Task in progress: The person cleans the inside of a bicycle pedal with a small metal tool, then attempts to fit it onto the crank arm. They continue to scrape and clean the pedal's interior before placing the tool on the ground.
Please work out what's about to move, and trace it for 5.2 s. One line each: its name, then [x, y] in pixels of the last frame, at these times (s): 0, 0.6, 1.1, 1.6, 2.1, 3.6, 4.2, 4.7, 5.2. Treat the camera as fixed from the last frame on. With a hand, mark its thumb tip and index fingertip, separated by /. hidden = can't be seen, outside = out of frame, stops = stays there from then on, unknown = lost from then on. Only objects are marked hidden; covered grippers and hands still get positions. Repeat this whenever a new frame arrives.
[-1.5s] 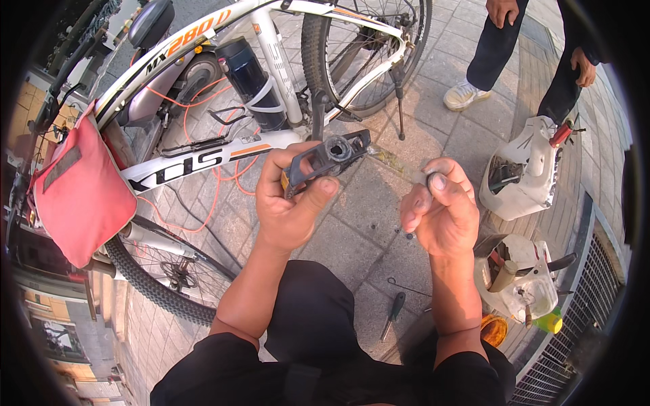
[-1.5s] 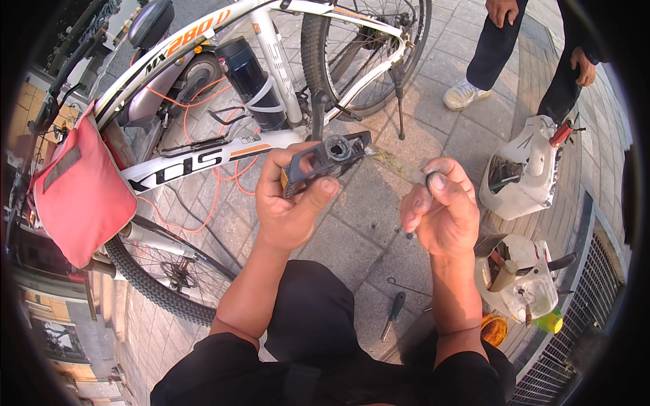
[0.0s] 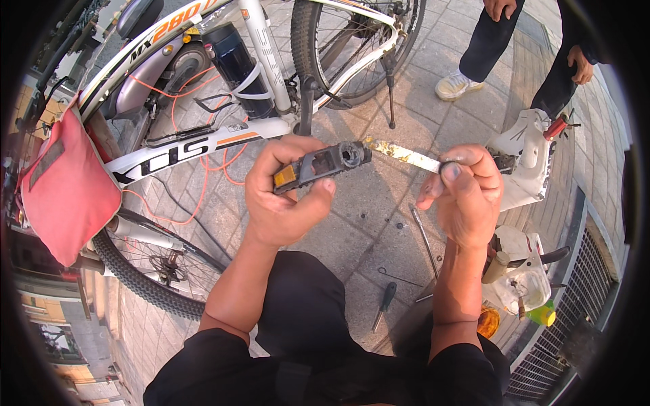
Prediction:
black bicycle pedal: [323, 165] [325, 173] [314, 158] [300, 143] [302, 142] [340, 155] stops
flat greasy metal blade: [406, 155] [406, 165] [424, 130] [394, 172] [392, 180] [391, 158] [389, 158] [399, 156] [394, 160]
left hand: [328, 184]/[306, 166] [332, 187]/[313, 174] [320, 178]/[301, 169] [314, 162]/[289, 141] [319, 161]/[294, 150] [341, 168]/[328, 155] [336, 173]/[326, 159] [335, 172]/[324, 160] [327, 171]/[324, 162]
right hand: [453, 165]/[447, 157] [451, 181]/[452, 169] [463, 148]/[456, 141] [405, 177]/[402, 176] [401, 183]/[398, 183] [424, 165]/[415, 159] [424, 163]/[415, 156] [438, 165]/[432, 157] [435, 172]/[431, 163]

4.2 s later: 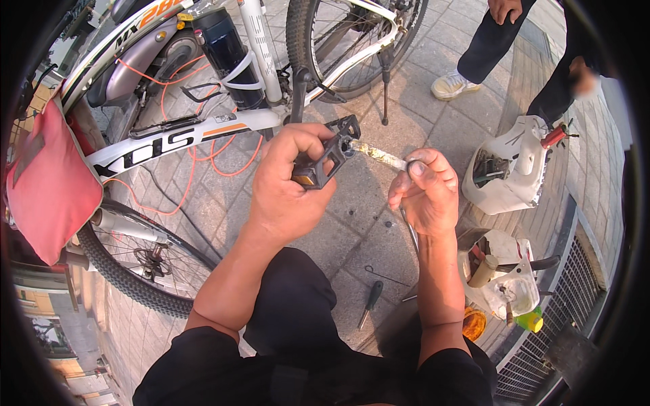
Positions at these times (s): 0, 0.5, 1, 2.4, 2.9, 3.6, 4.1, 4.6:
black bicycle pedal: [329, 153] [329, 154] [329, 155] [302, 151] [303, 150] [319, 154] [330, 153] [329, 151]
flat greasy metal blade: [383, 157] [393, 156] [388, 160] [381, 172] [381, 173] [401, 162] [395, 142] [382, 157]
left hand: [327, 170]/[317, 156] [326, 170]/[314, 157] [317, 169]/[315, 159] [304, 166]/[286, 153] [305, 165]/[286, 154] [323, 170]/[308, 151] [333, 168]/[321, 153] [323, 166]/[315, 153]
right hand: [420, 165]/[410, 157] [434, 167]/[428, 159] [431, 175]/[427, 166] [392, 175]/[389, 176] [388, 175]/[386, 176] [411, 168]/[409, 170] [422, 155]/[420, 160] [417, 163]/[408, 156]

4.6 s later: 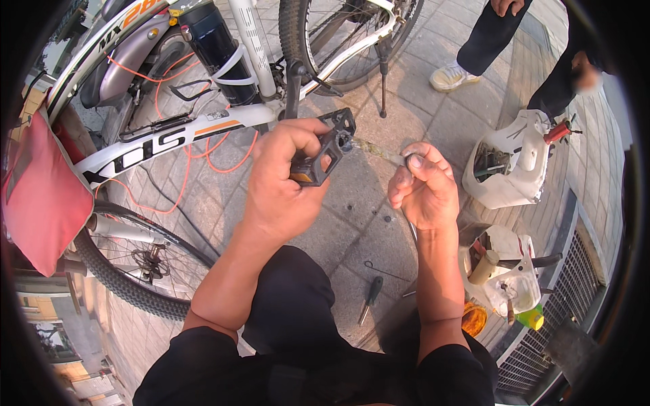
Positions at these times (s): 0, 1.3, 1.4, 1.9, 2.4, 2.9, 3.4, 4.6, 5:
black bicycle pedal: [325, 148] [326, 149] [325, 149] [306, 151] [299, 149] [299, 149] [320, 147] [328, 148] [332, 150]
flat greasy metal blade: [381, 153] [390, 160] [395, 158] [395, 149] [384, 163] [383, 165] [394, 142] [391, 160] [396, 162]
left hand: [319, 163]/[310, 151] [313, 163]/[316, 158] [311, 163]/[313, 159] [310, 164]/[295, 153] [300, 165]/[283, 150] [298, 163]/[284, 149] [316, 165]/[310, 149] [318, 160]/[317, 160] [321, 162]/[319, 163]
right hand: [417, 159]/[408, 153] [435, 173]/[431, 167] [441, 171]/[437, 165] [410, 155]/[407, 155] [393, 168]/[390, 168] [390, 169]/[388, 170] [412, 158]/[410, 160] [438, 167]/[429, 161] [444, 172]/[439, 164]

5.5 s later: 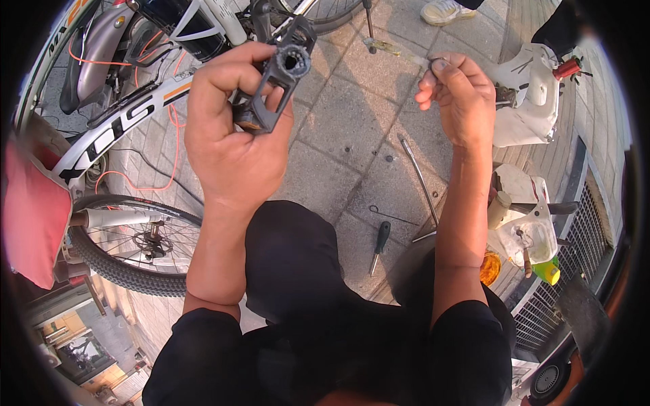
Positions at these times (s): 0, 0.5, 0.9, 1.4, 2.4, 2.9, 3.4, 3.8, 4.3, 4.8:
black bicycle pedal: [276, 78] [253, 81] [250, 86] [262, 81] [302, 74] [291, 74] [289, 70] [289, 69] [291, 73] [283, 74]
flat greasy metal blade: [400, 54] [372, 106] [372, 112] [394, 106] [371, 80] [362, 87] [366, 90] [377, 90] [380, 98] [393, 98]
left hand: [290, 96]/[263, 86] [279, 90]/[227, 69] [271, 97]/[222, 77] [274, 91]/[236, 63] [300, 101]/[283, 65] [296, 105]/[275, 66] [291, 101]/[272, 66] [284, 97]/[270, 70] [285, 98]/[276, 71] [286, 92]/[248, 70]
right hand: [441, 65]/[430, 64] [386, 109]/[382, 110] [385, 114]/[381, 116] [402, 106]/[398, 107] [411, 92]/[397, 90] [414, 93]/[398, 85] [427, 95]/[414, 91] [442, 98]/[430, 93] [442, 108]/[434, 101] [462, 114]/[456, 102]

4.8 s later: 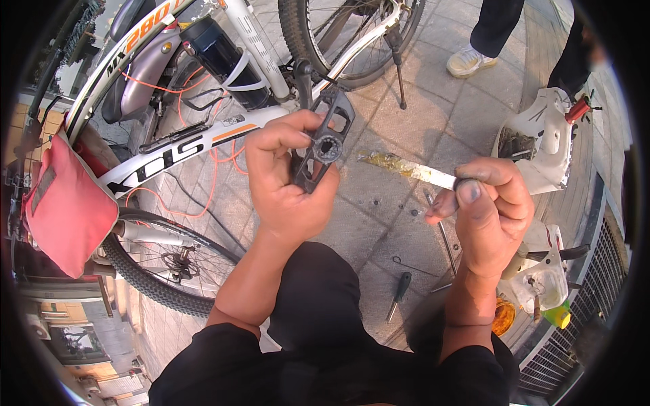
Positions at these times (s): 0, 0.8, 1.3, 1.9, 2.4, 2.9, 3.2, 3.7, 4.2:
black bicycle pedal: [324, 142] [305, 134] [303, 126] [375, 168] [412, 185] [407, 203] [398, 175] [385, 168] [380, 170]
flat greasy metal blade: [411, 171] [374, 182] [369, 167] [403, 75] [381, 98] [368, 109] [411, 95] [432, 139] [426, 142]
left hand: [326, 156]/[297, 138] [328, 150]/[282, 130] [319, 146]/[281, 121] [381, 185]/[359, 152] [399, 202]/[395, 154] [396, 144]/[430, 184] [387, 127]/[419, 159] [367, 119]/[419, 148] [360, 121]/[408, 152]
right hand: [468, 183]/[463, 173] [432, 220]/[435, 199] [421, 204]/[426, 183] [440, 109]/[431, 100] [427, 105]/[418, 106] [404, 112]/[397, 113] [442, 111]/[436, 109] [469, 172]/[459, 163] [461, 173]/[452, 165]

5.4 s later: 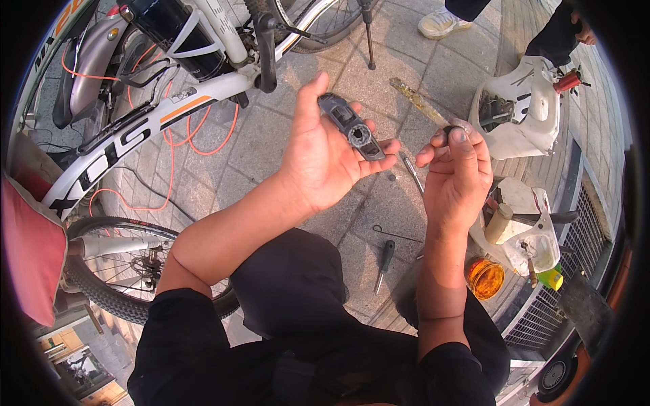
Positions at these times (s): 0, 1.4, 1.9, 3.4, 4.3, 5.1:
black bicycle pedal: [350, 127] [306, 105] stops
flat greasy metal blade: [419, 104] [371, 155] [366, 156] [366, 151] stops
left hand: [317, 75]/[362, 110] [251, 68]/[318, 70] [245, 69]/[312, 66] [255, 64]/[309, 66] [258, 62]/[313, 69] [255, 65]/[318, 68]
right hand: [462, 134]/[452, 126] [411, 190]/[420, 175] [407, 191]/[411, 177] [404, 186]/[410, 170] [400, 186]/[406, 169] [394, 182]/[402, 168]

